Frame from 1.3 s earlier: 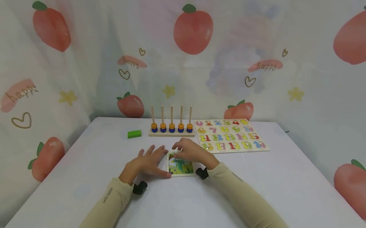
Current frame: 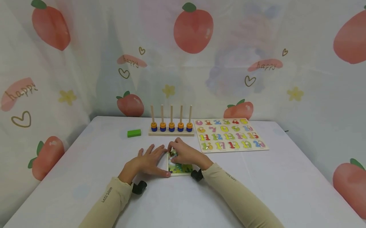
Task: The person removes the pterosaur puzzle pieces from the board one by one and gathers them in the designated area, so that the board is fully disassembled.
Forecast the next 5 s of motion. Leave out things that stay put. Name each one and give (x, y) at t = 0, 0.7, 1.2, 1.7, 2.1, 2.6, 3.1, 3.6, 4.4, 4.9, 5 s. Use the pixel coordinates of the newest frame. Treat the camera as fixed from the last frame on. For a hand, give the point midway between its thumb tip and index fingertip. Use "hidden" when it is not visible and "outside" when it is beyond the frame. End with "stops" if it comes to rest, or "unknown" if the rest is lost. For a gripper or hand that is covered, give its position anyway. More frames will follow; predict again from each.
dark green and brown corner puzzle piece: (172, 154) (172, 153) (191, 148) (211, 147) (230, 147) (246, 153) stops
right hand: (176, 156) (177, 150) (199, 145) (219, 144) (238, 144) (253, 149) (254, 154) (253, 152) (217, 145) (194, 150) (191, 152)

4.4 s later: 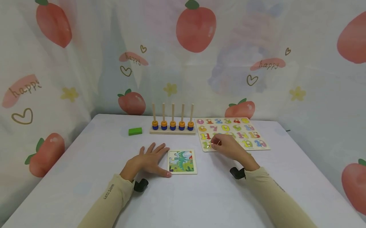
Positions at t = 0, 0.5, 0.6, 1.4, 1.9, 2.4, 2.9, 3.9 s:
teal and white edge puzzle piece: (182, 154) (182, 154) (182, 154) (180, 154) (181, 153) (181, 153) (184, 150) (225, 143)
right hand: (218, 145) (194, 149) (192, 151) (186, 155) (185, 154) (187, 151) (192, 147) (232, 141)

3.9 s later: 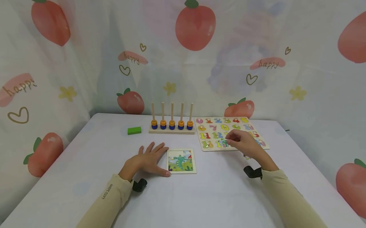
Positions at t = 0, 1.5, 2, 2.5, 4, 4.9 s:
teal and white edge puzzle piece: (225, 142) (258, 154) (257, 155) hidden (259, 156) (259, 156)
right hand: (232, 141) (267, 151) (265, 153) (253, 147) (191, 156) (193, 151)

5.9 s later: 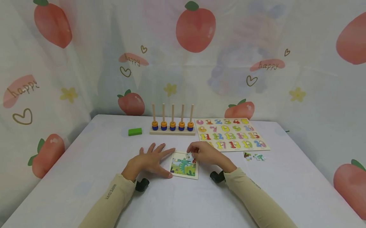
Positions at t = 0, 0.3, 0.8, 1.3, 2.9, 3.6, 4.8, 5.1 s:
pale blue corner puzzle piece with red spot: (190, 156) (191, 156) (196, 151) (212, 144) (275, 149) (271, 157) stops
right hand: (196, 154) (197, 153) (205, 148) (220, 141) (282, 146) (280, 154) (239, 138) (224, 139)

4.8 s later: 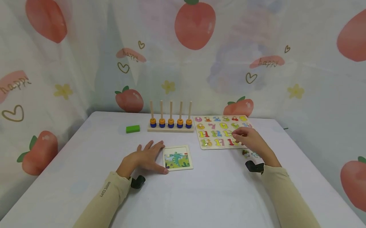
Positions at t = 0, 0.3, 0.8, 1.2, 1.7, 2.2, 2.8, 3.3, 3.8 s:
pale blue and white side puzzle piece: (170, 158) (170, 158) (170, 158) (170, 158) (170, 158) (170, 157) (170, 156) (170, 155) (177, 154)
right hand: (237, 135) (223, 137) (194, 142) (181, 149) (178, 156) (178, 158) (178, 155) (179, 152) (185, 150)

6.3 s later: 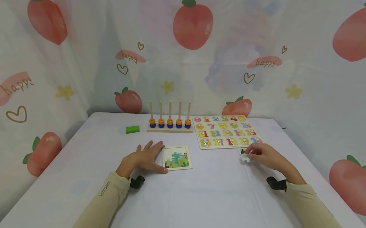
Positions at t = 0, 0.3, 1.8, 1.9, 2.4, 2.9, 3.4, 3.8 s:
right hand: (253, 156) (255, 158) (235, 148) (231, 147) (212, 146) (195, 148) (185, 152) (183, 154)

